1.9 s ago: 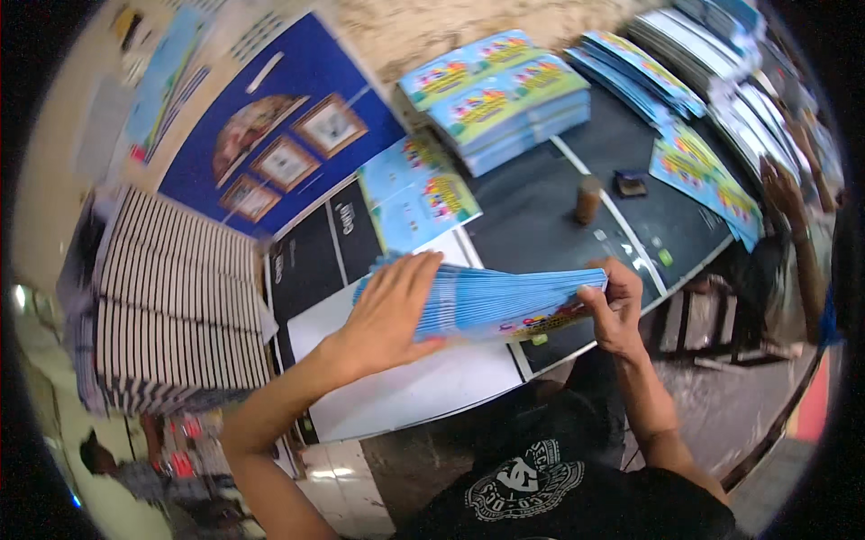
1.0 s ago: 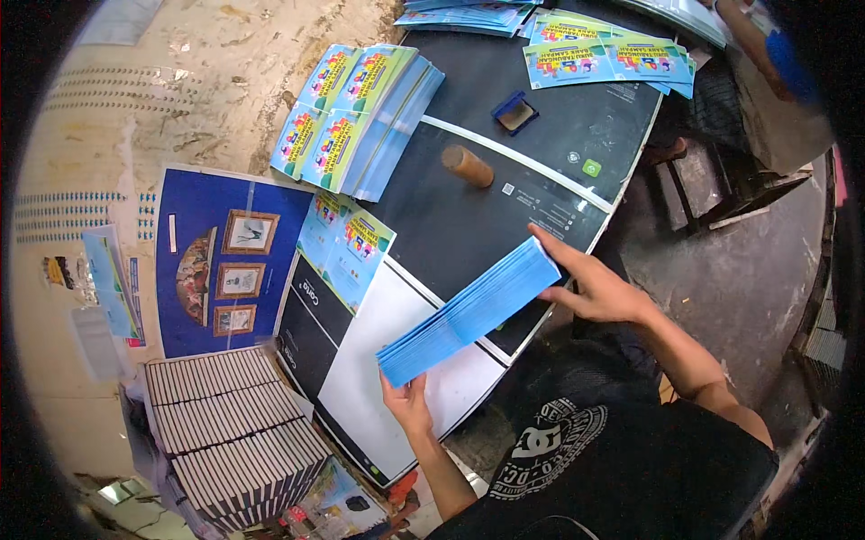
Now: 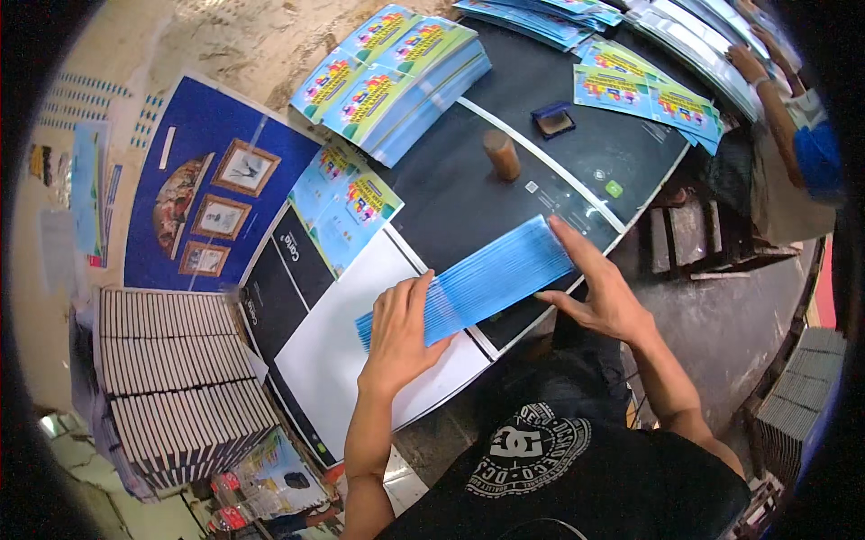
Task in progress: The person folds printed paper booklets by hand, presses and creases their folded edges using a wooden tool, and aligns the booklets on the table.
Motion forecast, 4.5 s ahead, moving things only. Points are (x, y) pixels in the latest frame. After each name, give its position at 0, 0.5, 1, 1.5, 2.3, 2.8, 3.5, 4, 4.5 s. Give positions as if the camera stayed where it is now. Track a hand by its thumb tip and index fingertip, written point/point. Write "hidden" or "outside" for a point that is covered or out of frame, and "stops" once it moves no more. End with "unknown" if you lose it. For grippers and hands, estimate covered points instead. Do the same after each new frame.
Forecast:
stack of folded blue booklets: (470, 288) (460, 292) (463, 294) (468, 311) stops
wooden cylinder tool: (501, 154) (501, 154) (501, 154) (501, 154) (511, 153) (491, 249) (410, 319) (429, 302) (474, 275)
left hand: (451, 332)/(425, 270) (467, 331)/(431, 265) (447, 327)/(429, 314) (447, 312)/(439, 307) (507, 334)/(468, 299) (506, 331)/(470, 298) (467, 354)/(423, 336) (458, 343)/(406, 324) (457, 332)/(404, 318)
right hand: (550, 293)/(558, 219) (533, 303)/(514, 237) (536, 284)/(534, 203) (527, 276)/(538, 245) (491, 132)/(504, 113) (475, 244)/(480, 255) (383, 331)/(399, 327) (403, 317)/(415, 316) (442, 279)/(456, 283)

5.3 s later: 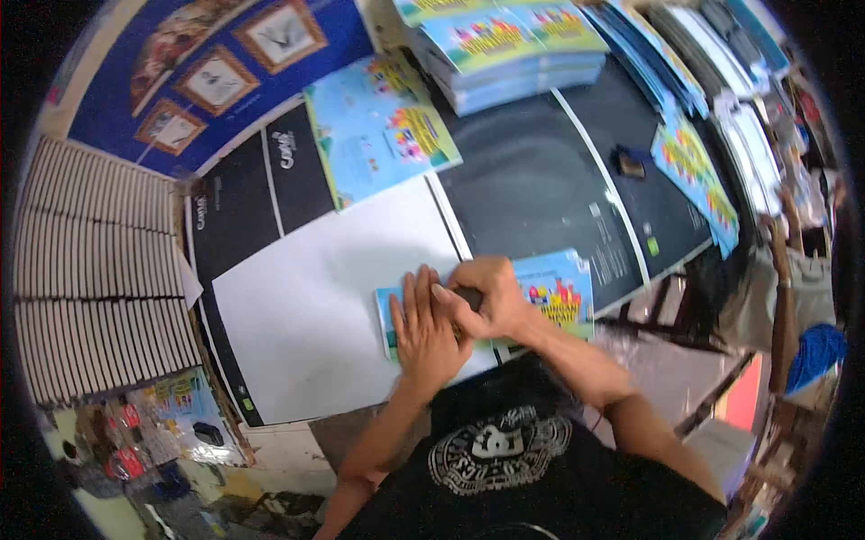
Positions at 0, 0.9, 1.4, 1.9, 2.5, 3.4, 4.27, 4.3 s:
wooden cylinder tool: (464, 300) (644, 283) (596, 252) (445, 297) (398, 273) (388, 299) (346, 262) (350, 255)
left hand: (469, 321)/(432, 274) (547, 307)/(516, 257) (564, 307)/(540, 260) (571, 305)/(548, 265) (575, 299)/(557, 258) (577, 305)/(553, 258) stops
right hand: (444, 291)/(458, 291) (637, 261)/(614, 272) (615, 203)/(600, 223) (477, 288)/(471, 303) (382, 260)/(396, 284) (363, 311)/(379, 314) (329, 266)/(349, 281) (327, 256)/(348, 271)

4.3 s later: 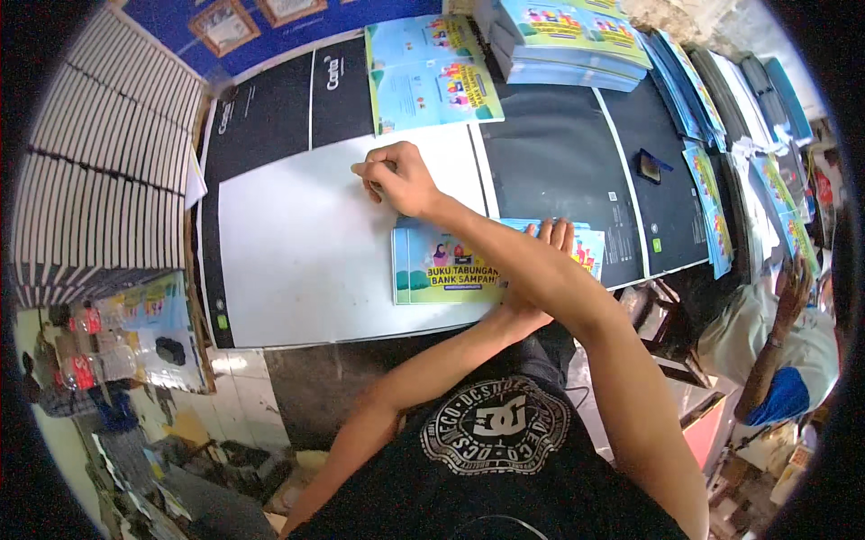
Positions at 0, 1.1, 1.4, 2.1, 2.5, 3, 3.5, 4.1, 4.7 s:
stack of folded blue booklets: (495, 266) (486, 259) (495, 253) (484, 258) (472, 250) (453, 249) (455, 251) (116, 339) (161, 321)
wooden cylinder tool: (381, 177) (584, 159) stops
left hand: (580, 278)/(565, 225) (490, 289)/(481, 211) (497, 283)/(477, 232) (408, 284)/(389, 229) (401, 280)/(362, 230) (465, 270)/(453, 230) (459, 272)/(455, 249) (120, 348)/(113, 347) (132, 316)/(135, 316)
right hand: (358, 173)/(373, 194) (674, 170)/(655, 152) (654, 234)/(649, 209) (558, 281)/(589, 225) (554, 271)/(576, 224) (530, 268)/(551, 235) (532, 270)/(556, 240) (552, 266)/(555, 251) (560, 270)/(561, 255)

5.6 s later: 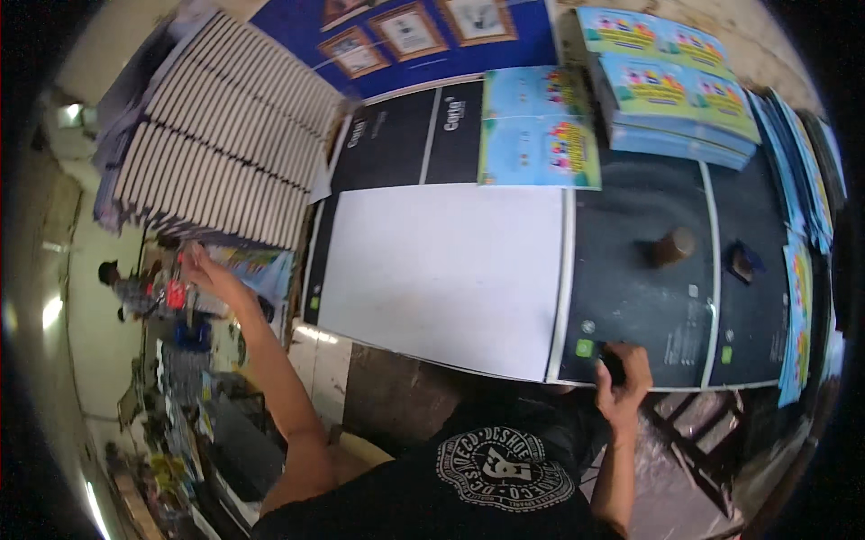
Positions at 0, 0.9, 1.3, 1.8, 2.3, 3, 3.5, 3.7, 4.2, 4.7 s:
stack of printed sheets with white backs: (538, 128) (543, 119) (518, 91) (480, 356) (525, 354) (549, 329) (549, 329) (547, 346) stops
left hand: (194, 249)/(185, 249) (552, 180)/(563, 161) (460, 110)/(460, 99) (325, 310)/(322, 300) (437, 327)/(429, 316) (448, 324)/(438, 307) (440, 326)/(436, 312) (452, 345)/(449, 327) (441, 402)/(433, 375) (433, 398)/(432, 373)
right hand: (597, 364)/(609, 350) (589, 362)/(602, 357) (591, 359)/(600, 354) (563, 403)/(572, 365) (607, 375)/(611, 357) (604, 359)/(611, 350) (602, 380)/(603, 373) (602, 394)/(612, 381) (571, 448)/(621, 406) (589, 442)/(628, 399)

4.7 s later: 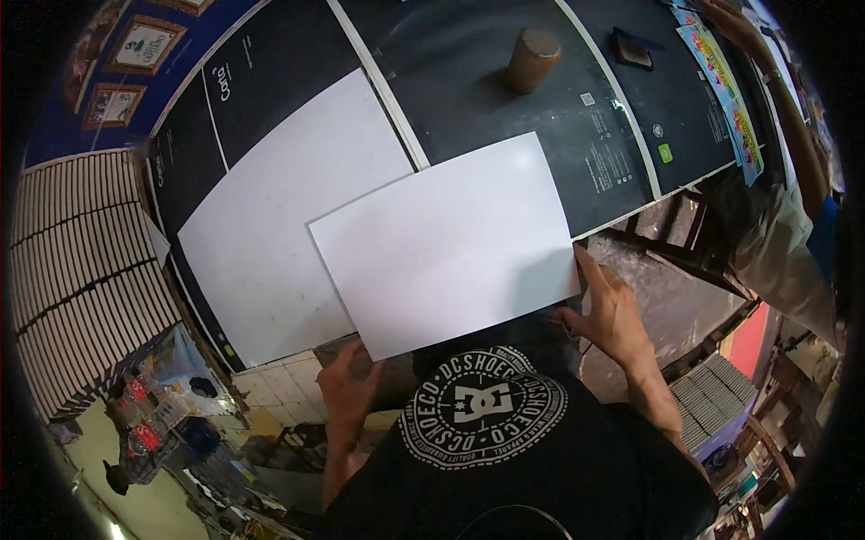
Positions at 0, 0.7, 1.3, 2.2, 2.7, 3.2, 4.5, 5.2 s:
stack of printed sheets with white backs: (449, 247) (450, 257) (449, 259) (454, 267) (450, 262) stops
left hand: (382, 361)/(364, 339) (390, 370)/(375, 352) (372, 330)/(347, 303) (371, 317)/(360, 299) (368, 309)/(354, 292) stops
right hand: (563, 313)/(578, 249) (568, 313)/(581, 259) (582, 259)/(570, 231) (571, 251)/(554, 225) (562, 255)/(553, 216) (565, 235)/(559, 211) (555, 247)/(558, 203) (560, 239)/(559, 199)

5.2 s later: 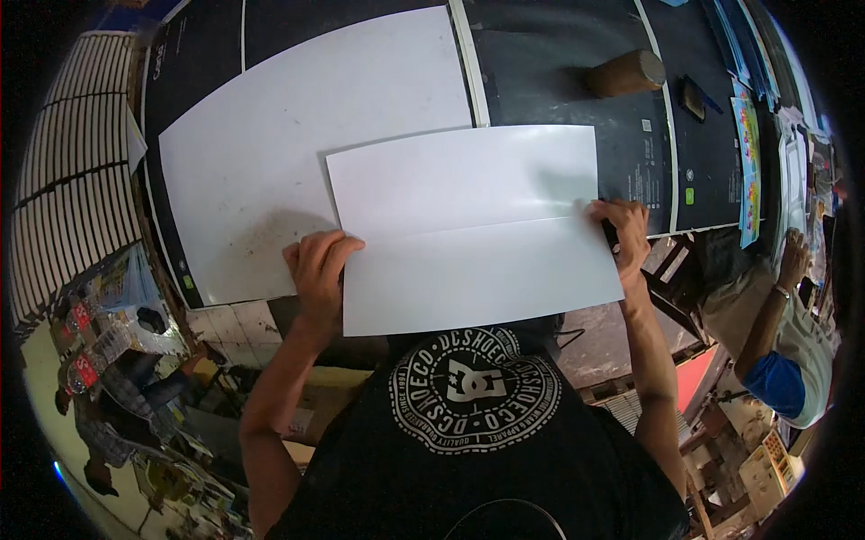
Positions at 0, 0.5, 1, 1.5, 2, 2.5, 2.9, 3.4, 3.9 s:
stack of printed sheets with white backs: (473, 229) (472, 218) (475, 181) (474, 169) (460, 164) stops
left hand: (365, 261)/(354, 244) (366, 259)/(354, 237) (375, 227)/(362, 221) (372, 223)/(357, 214) (381, 215)/(372, 212) (389, 224)/(379, 224) (367, 216)/(357, 228) (168, 197)/(186, 169) (281, 143)/(268, 97)
right hand: (583, 240)/(596, 203) (581, 231)/(601, 184) (563, 197)/(596, 142) (517, 303)/(643, 214) (381, 162)/(424, 81) (389, 174)/(422, 96) (385, 165)/(418, 93) (388, 152)/(421, 81) (385, 161)/(410, 110)

